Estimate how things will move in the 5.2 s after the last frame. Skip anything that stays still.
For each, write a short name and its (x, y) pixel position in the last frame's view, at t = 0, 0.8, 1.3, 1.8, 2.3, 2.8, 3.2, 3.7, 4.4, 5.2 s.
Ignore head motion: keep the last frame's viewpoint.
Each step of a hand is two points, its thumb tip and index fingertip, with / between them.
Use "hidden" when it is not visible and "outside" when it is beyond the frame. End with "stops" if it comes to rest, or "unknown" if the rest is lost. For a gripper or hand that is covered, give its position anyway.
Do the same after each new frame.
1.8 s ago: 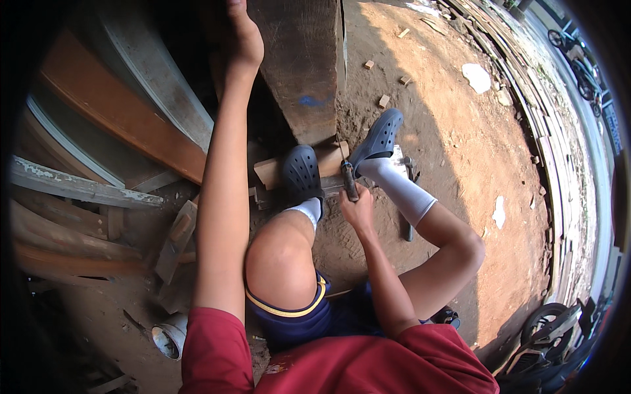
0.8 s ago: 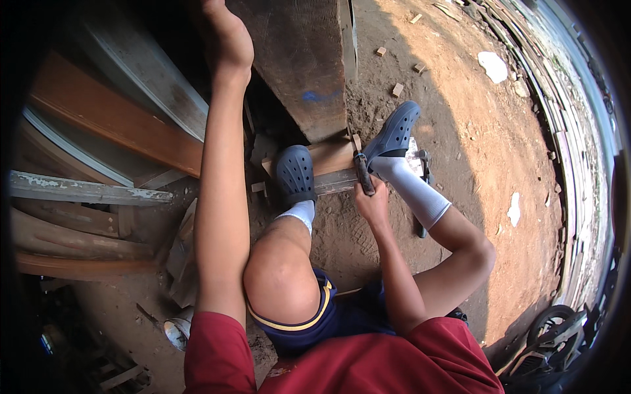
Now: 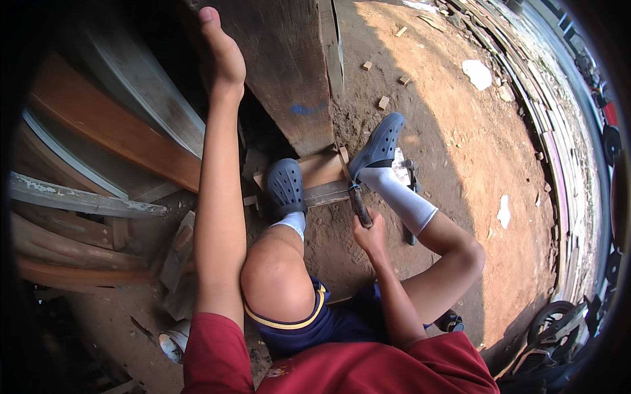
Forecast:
hand saw with dark handle: (353, 187) (352, 187) (346, 171) (354, 197) (350, 176) (350, 184) (351, 188) (356, 184) (353, 184) (350, 175)
right hand: (357, 217)/(360, 221) (345, 213)/(357, 224) (343, 199)/(352, 212) (352, 222)/(360, 231) (348, 208)/(356, 217) (346, 211)/(354, 219) (349, 213)/(358, 222) (352, 211)/(361, 220) stops

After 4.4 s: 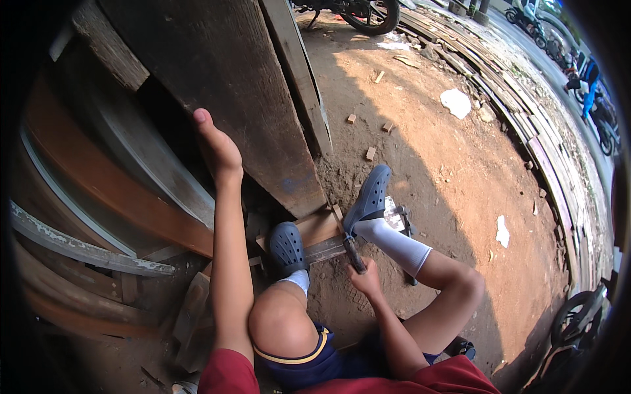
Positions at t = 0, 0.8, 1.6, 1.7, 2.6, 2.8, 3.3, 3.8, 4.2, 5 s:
hand saw with dark handle: (347, 237) (344, 229) (342, 231) (347, 247) (345, 238) (345, 244) (347, 240) (339, 222) (342, 229) (343, 241)

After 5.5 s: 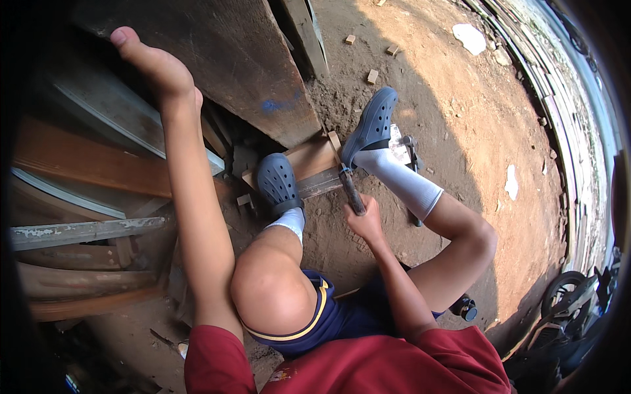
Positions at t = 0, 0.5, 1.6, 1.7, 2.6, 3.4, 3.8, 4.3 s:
hand saw with dark handle: (343, 170) (339, 158) (340, 153) (349, 184) (340, 153) (337, 146) (338, 157) (350, 182)
right hand: (345, 201)/(355, 207) (342, 190)/(352, 198) (342, 186)/(352, 194) (348, 211)/(358, 218) (343, 188)/(351, 195) (340, 180)/(349, 188) (340, 187)/(349, 194) (347, 207)/(357, 214)

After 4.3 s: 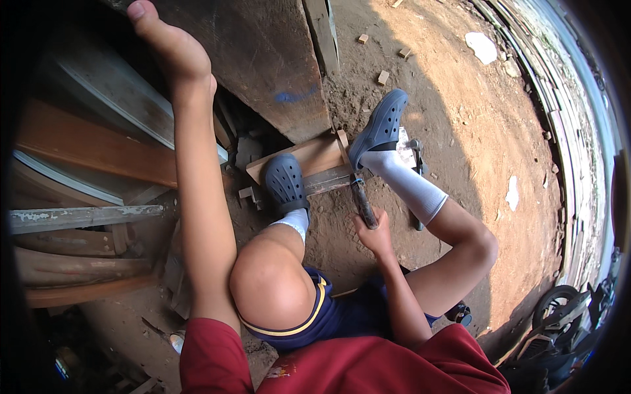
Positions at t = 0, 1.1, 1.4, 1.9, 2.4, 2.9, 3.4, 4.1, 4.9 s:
hand saw with dark handle: (356, 181) (349, 166) (349, 148) (360, 186) (356, 178) (352, 158) (360, 191) (397, 183) (381, 190)
left hand: (126, 13)/(127, 18) (137, 6)/(135, 18) (133, 5)/(136, 19) (136, 6)/(141, 7) unknown
right hand: (352, 206)/(362, 214) (351, 200)/(360, 207) (350, 185)/(359, 193) (359, 215)/(368, 223) (358, 210)/(366, 216) (353, 198)/(361, 204) (358, 218)/(368, 227) (387, 214)/(391, 225) (375, 221)/(381, 232)

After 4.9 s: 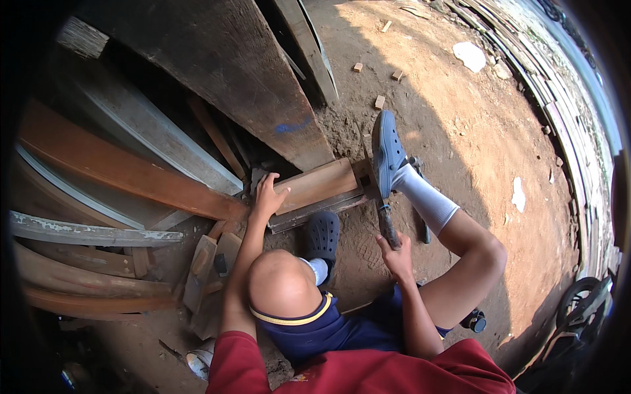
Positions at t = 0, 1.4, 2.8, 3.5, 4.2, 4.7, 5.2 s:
hand saw with dark handle: (383, 206) (370, 209) (374, 209) (374, 209) (372, 205) stops
short light-brown wooden board: (310, 185) (317, 205) (321, 188) (319, 189) (319, 188) (315, 183) (314, 180)
left hand: (287, 190)/(277, 174) (295, 225)/(290, 192) (304, 214)/(288, 181) (303, 212)/(285, 183) (299, 199)/(287, 183) (297, 197)/(283, 184) (296, 193)/(280, 178)

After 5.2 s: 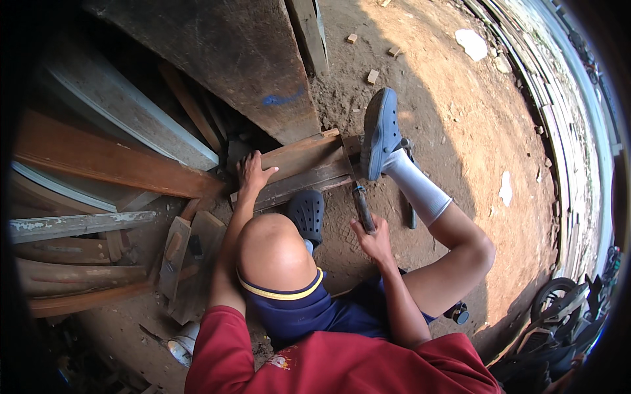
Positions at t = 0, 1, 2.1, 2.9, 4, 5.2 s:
short light-brown wooden board: (297, 157) (294, 167) (293, 158) (293, 155) (323, 144) (298, 147)
left hand: (276, 169)/(259, 152) (180, 114)/(166, 105) (261, 178)/(248, 158) (262, 168)/(255, 153) (348, 107)/(343, 109) (267, 166)/(263, 148)
right hand: (353, 221)/(365, 230) (350, 226)/(359, 233) (359, 220)/(367, 231) (365, 224)/(371, 234) (357, 221)/(366, 232) (354, 228)/(365, 237)

